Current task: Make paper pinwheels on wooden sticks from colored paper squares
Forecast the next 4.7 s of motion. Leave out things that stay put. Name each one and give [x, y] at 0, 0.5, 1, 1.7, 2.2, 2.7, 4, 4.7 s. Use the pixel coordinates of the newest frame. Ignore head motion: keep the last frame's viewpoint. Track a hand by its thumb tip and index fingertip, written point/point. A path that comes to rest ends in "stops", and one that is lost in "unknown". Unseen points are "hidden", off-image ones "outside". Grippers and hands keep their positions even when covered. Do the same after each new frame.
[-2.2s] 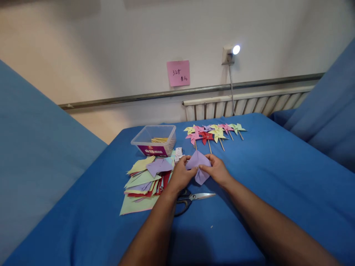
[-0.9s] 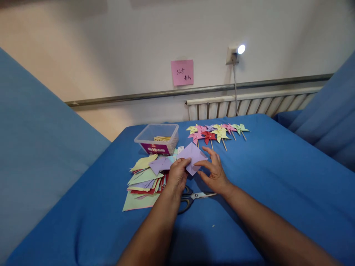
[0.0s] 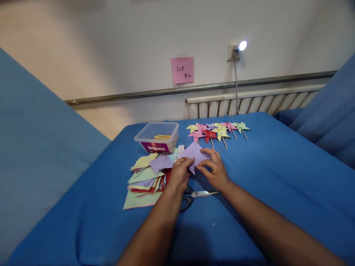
purple paper pinwheel: [194, 157] [196, 158] [196, 159] [196, 159] [201, 170] [201, 169] [201, 164] [193, 158]
left hand: [196, 159]/[191, 162] [200, 161]/[195, 164] [201, 162]/[196, 166] [199, 163]/[195, 166] [199, 173]/[196, 174] [198, 171]/[196, 171] [201, 164]/[198, 166] [192, 158]/[191, 155]
right hand: [198, 167]/[198, 168] [202, 163]/[204, 167] [202, 163]/[204, 167] [201, 164]/[205, 165] [200, 170]/[199, 158] [200, 170]/[201, 164] [201, 162]/[204, 159] [203, 170]/[198, 158]

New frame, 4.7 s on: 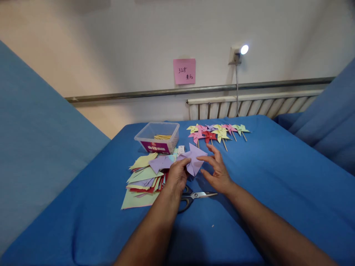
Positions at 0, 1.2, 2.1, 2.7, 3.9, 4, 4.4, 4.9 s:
purple paper pinwheel: [193, 159] [199, 160] [199, 162] [201, 163] [203, 163] [203, 163] [201, 162] [195, 159]
left hand: [192, 159]/[191, 156] [200, 162]/[198, 162] [202, 164]/[200, 165] [202, 165]/[200, 168] [205, 164]/[202, 165] [204, 164]/[203, 164] [201, 162]/[199, 162] [196, 160]/[194, 157]
right hand: [203, 170]/[198, 158] [203, 165]/[205, 168] [204, 164]/[205, 168] [205, 162]/[208, 154] [204, 160]/[209, 156] [204, 161]/[208, 157] [205, 163]/[209, 153] [202, 170]/[199, 168]

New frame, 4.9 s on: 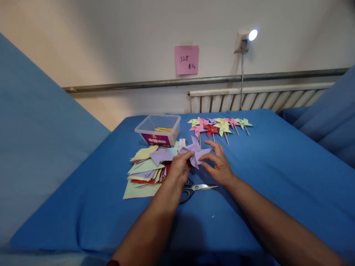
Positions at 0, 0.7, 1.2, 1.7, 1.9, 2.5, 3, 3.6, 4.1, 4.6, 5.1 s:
purple paper pinwheel: [195, 152] [200, 154] [200, 154] [201, 155] [201, 155] [201, 156] [201, 157] [198, 152] [179, 143] stops
left hand: [196, 153]/[195, 150] [202, 156]/[201, 156] [203, 157]/[201, 157] [205, 158]/[202, 156] [205, 158]/[202, 156] [205, 158]/[202, 155] [203, 159]/[201, 161] [199, 154]/[195, 157] [181, 146]/[178, 147] [181, 147]/[179, 149] [182, 147]/[180, 149]
right hand: [202, 163]/[199, 161] [204, 157]/[207, 161] [204, 159]/[207, 162] [204, 160]/[207, 163] [203, 160]/[207, 163] [203, 159]/[206, 163] [205, 157]/[210, 152] [208, 151]/[208, 150] [194, 157]/[192, 155] [188, 156]/[187, 157] [194, 161]/[195, 161]

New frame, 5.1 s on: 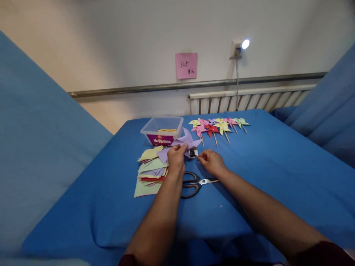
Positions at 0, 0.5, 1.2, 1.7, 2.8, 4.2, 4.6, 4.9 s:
purple paper pinwheel: [187, 142] [193, 144] [195, 145] [195, 145] [206, 148] stops
small metal pin: [196, 157] [203, 164] hidden hidden [207, 153] [208, 153] hidden hidden
left hand: [189, 144]/[187, 146] [194, 146]/[192, 147] [196, 146]/[194, 148] [196, 147]/[194, 149] [208, 152]/[203, 158] stops
right hand: [199, 157]/[200, 158] [207, 162]/[205, 163] [204, 163]/[205, 166] [204, 163]/[204, 165] [209, 152]/[209, 154] stops

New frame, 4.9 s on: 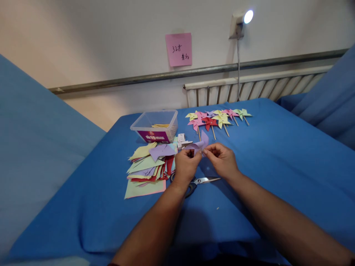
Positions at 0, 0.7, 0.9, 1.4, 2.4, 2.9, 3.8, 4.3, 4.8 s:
right hand: [204, 151]/[205, 153] [204, 151]/[206, 151] [203, 150]/[207, 141] [203, 151]/[204, 151] stops

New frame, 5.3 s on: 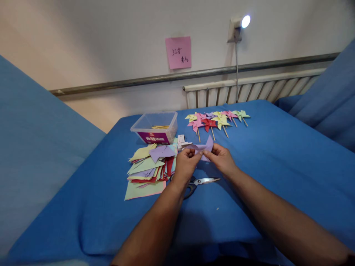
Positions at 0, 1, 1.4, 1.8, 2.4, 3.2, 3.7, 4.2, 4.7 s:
purple paper pinwheel: [204, 149] [203, 147] [202, 145] [197, 143] [194, 149] [208, 162] [206, 162] [204, 161] [196, 155]
left hand: [204, 152]/[201, 153] [203, 153]/[196, 145] [204, 154]/[204, 147] [204, 154]/[201, 148] [197, 149]/[194, 147] [209, 161]/[206, 159] [207, 155]/[206, 157] [208, 161]/[206, 158] [203, 153]/[200, 153]
right hand: [203, 152]/[203, 150] [204, 148]/[206, 150] [207, 148]/[206, 150] [200, 155]/[198, 149] [203, 153]/[199, 148] [160, 131]/[159, 129] [154, 135]/[158, 133] unknown

